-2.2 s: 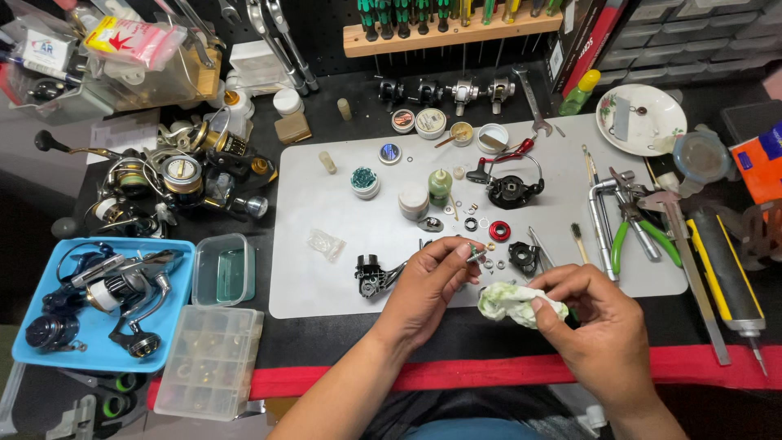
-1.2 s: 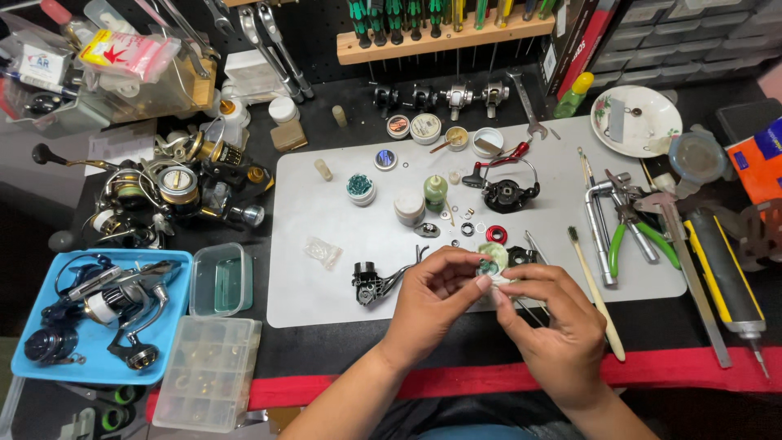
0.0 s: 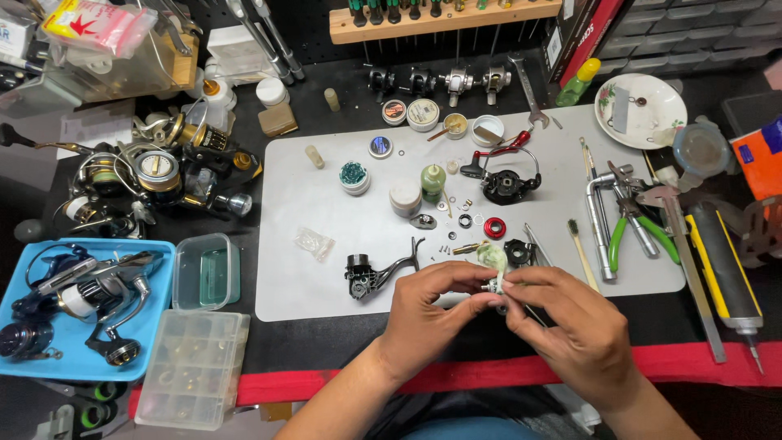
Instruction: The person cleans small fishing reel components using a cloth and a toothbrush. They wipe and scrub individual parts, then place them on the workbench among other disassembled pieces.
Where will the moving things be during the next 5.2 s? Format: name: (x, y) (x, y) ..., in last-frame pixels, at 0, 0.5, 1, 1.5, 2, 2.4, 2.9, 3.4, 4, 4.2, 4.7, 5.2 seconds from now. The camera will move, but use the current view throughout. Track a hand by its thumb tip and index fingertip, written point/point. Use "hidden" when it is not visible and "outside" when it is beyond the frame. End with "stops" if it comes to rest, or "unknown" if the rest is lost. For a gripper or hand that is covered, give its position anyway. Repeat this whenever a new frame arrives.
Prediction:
small round metal reel gear: (494, 286) (507, 299) (512, 304) (515, 309) (516, 315) (516, 314) (517, 312) (511, 297) (509, 304) (515, 312) (521, 313) (520, 317)
green-stained white wiping cloth: (494, 260) (531, 308) (528, 320) (525, 325) (530, 330) (543, 346) (531, 336) (538, 301) (513, 283) (521, 292) (546, 324) (543, 327)
left hand: (498, 301)/(494, 275) (507, 312)/(507, 291) (509, 321)/(509, 268) (502, 310)/(522, 302) (513, 324)/(522, 303) (514, 335)/(532, 329) (516, 328)/(518, 302) (508, 314)/(508, 285) (512, 320)/(514, 290) (515, 329)/(519, 299) (520, 338)/(521, 290) (515, 330)/(525, 309)
right hand: (505, 301)/(507, 291) (514, 307)/(524, 309) (525, 307)/(539, 310) (524, 308)/(534, 313) (523, 317)/(535, 325) (528, 305)/(546, 323) (543, 321)/(542, 312) (549, 308)/(545, 300) (523, 324)/(527, 312) (528, 321)/(531, 317) (536, 318)/(546, 319) (533, 315)/(542, 317)

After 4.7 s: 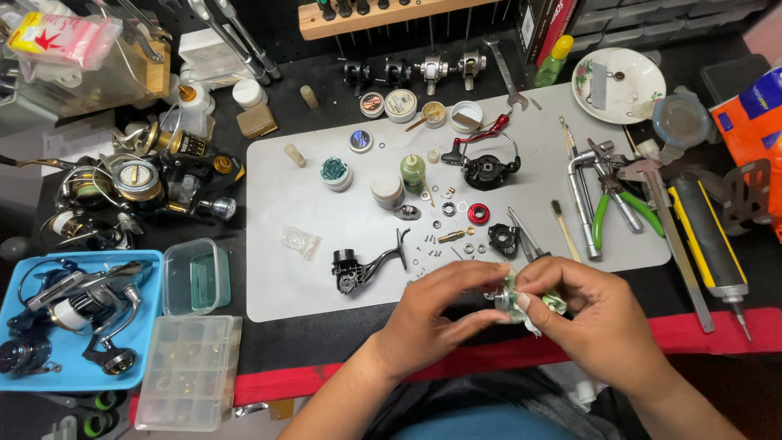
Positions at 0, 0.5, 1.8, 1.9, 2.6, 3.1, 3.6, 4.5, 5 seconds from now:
small round metal reel gear: (503, 297) (503, 302) (489, 284) (490, 285) (494, 283) (474, 259) (481, 269) stops
green-stained white wiping cloth: (532, 307) (529, 310) (498, 266) (497, 266) (541, 303) (571, 270) (531, 285) (512, 272) (504, 272)
left hand: (504, 322)/(502, 275) (498, 314)/(506, 293) (490, 297)/(488, 274) (491, 296)/(489, 274) (486, 296)/(498, 271) (465, 267)/(482, 246) (488, 286)/(482, 256) (485, 279)/(481, 255) (484, 280)/(481, 257)
right hand: (522, 301)/(531, 302) (519, 299)/(528, 300) (506, 306)/(504, 295) (506, 306)/(504, 298) (548, 293)/(556, 278) (565, 266)/(564, 250) (523, 290)/(543, 291) (495, 273)/(496, 267) (492, 277)/(487, 266)

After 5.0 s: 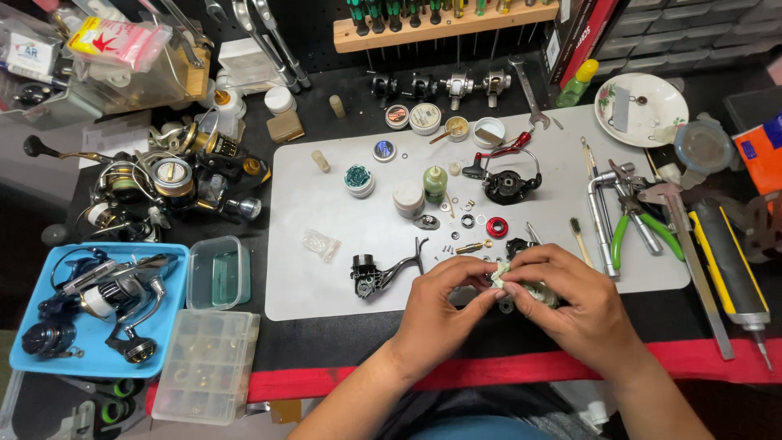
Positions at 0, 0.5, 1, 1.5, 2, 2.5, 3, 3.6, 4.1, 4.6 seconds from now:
small round metal reel gear: (497, 282) (505, 285) (500, 278) (503, 285) (503, 279) (504, 286) (501, 280) (496, 276) (497, 275) (487, 266)
green-stained white wiping cloth: (523, 285) (509, 274) (519, 291) (510, 294) (509, 308) (516, 304) (507, 297) (504, 308) (491, 311) (490, 319)
left hand: (502, 291)/(500, 269) (509, 299)/(506, 276) (503, 291)/(502, 268) (508, 296)/(510, 271) (508, 293)/(506, 269) (511, 299)/(513, 273) (498, 292)/(509, 268) (497, 290)/(495, 258) (494, 287)/(493, 268) (485, 278)/(481, 263)
right hand: (511, 289)/(505, 278) (521, 294)/(510, 282) (513, 290)/(506, 272) (516, 297)/(512, 282) (509, 295)/(513, 283) (517, 297)/(515, 283) (515, 296)/(509, 279) (506, 290)/(508, 278) (499, 293)/(506, 288) (495, 299)/(499, 291)

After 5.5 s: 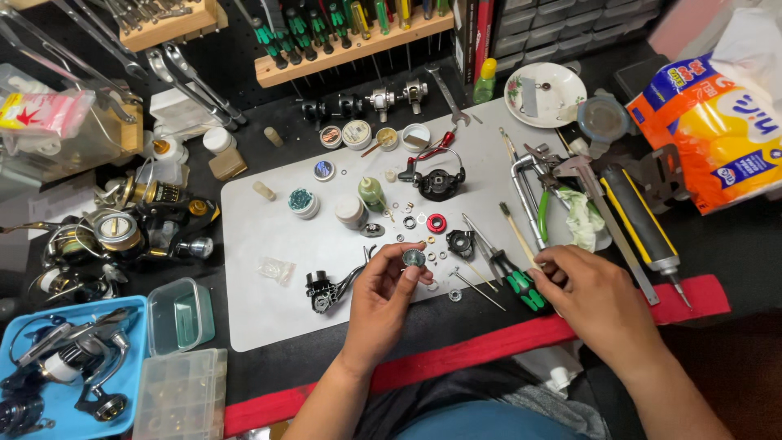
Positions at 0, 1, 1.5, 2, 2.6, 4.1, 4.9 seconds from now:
small round metal reel gear: (413, 258) (441, 342) (472, 395) (448, 386) (427, 383) (408, 364) (405, 359)
green-stained white wiping cloth: (582, 220) (579, 230) (511, 333) (443, 338) (445, 362) (431, 363) (431, 362)
cream-handled toothbrush: (524, 246) (616, 246) (607, 405) (502, 428) (520, 437) outside outside
left hand: (418, 268)/(422, 248) (441, 355)/(443, 331) (469, 408)/(475, 385) (450, 397)/(445, 374) (429, 394)/(422, 372) (405, 377)/(406, 353) (400, 371)/(403, 349)
right hand: (536, 278)/(536, 264) (580, 242)/(589, 233) (533, 345)/(530, 318) (469, 365)/(461, 350) (476, 362)/(485, 365) (456, 374)/(454, 356) (461, 372)/(457, 356)

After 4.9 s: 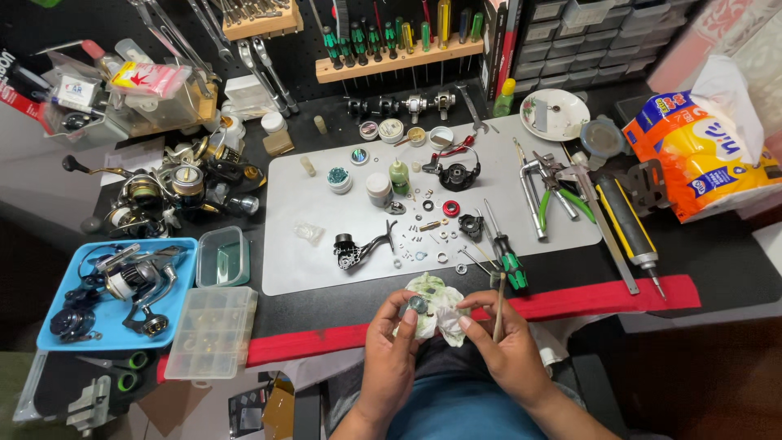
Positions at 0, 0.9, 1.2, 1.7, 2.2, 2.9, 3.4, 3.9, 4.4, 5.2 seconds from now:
small round metal reel gear: (417, 304) (422, 304) (418, 303) (393, 291) (450, 324) (448, 322) (456, 321) (456, 321) (460, 302) (449, 315)
green-stained white wiping cloth: (439, 308) (444, 309) (448, 309) (470, 315) (472, 317) (455, 328) (443, 331) (433, 325) (449, 316) (430, 305)
cream-handled toothbrush: (499, 310) (496, 316) (503, 317) (530, 310) (504, 315) (503, 326) (509, 317) (505, 313) (513, 291) (499, 306)
left hand: (412, 311)/(416, 297) (418, 313)/(422, 298) (413, 308)/(418, 294) (385, 300)/(392, 286) (449, 331)/(449, 316) (452, 332)/(448, 311) (458, 338)/(441, 300) (443, 325)/(429, 303) (460, 340)/(466, 314) (455, 330)/(445, 318)
right hand: (463, 319)/(461, 307) (454, 325)/(454, 297) (462, 323)/(469, 315) (490, 309)/(493, 306) (464, 320)/(466, 312) (458, 331)/(458, 321) (462, 326)/(466, 317) (463, 322)/(466, 319) (468, 302)/(472, 304) (459, 319)/(465, 319)

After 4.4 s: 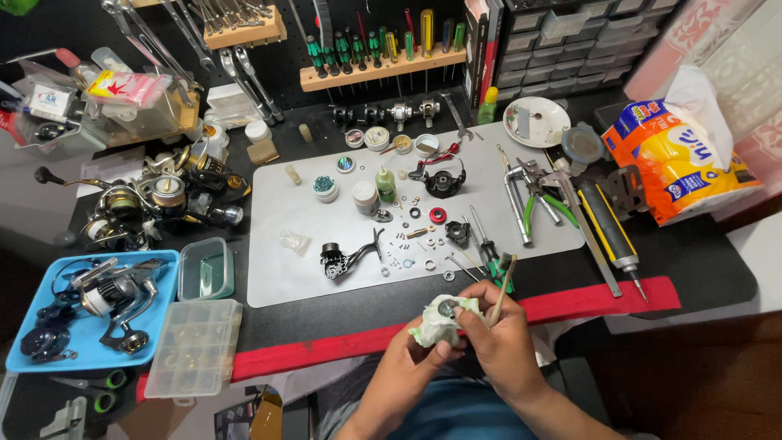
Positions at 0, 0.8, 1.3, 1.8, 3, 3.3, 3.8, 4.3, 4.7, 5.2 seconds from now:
small round metal reel gear: (448, 308) (438, 321) (421, 304) (410, 287) (411, 294) (415, 296) (410, 297) (408, 296) (415, 302) (415, 304)
green-stained white wiping cloth: (437, 323) (418, 311) (407, 298) (394, 283) (398, 288) (403, 288) (399, 288) (398, 292) (406, 288) (408, 289)
cream-handled toothbrush: (500, 296) (487, 311) (470, 301) (454, 291) (448, 297) (452, 293) (453, 289) (459, 291) (454, 297) (452, 303)
left hand: (449, 346)/(454, 319) (444, 336)/(434, 324) (420, 314)/(417, 301) (410, 294)/(410, 275) (416, 299)/(414, 285) (420, 302)/(418, 294) (417, 303)/(414, 293) (415, 304)/(411, 286) (422, 306)/(422, 291) (422, 308)/(423, 304)
right hand: (456, 308)/(460, 309) (448, 324)/(453, 324) (447, 318)/(453, 306) (459, 302)/(452, 323) (456, 308)/(460, 313) (461, 301)/(466, 304) (464, 297)/(466, 299) (471, 298)/(470, 298) (465, 304)/(466, 297) (462, 307)/(463, 302)

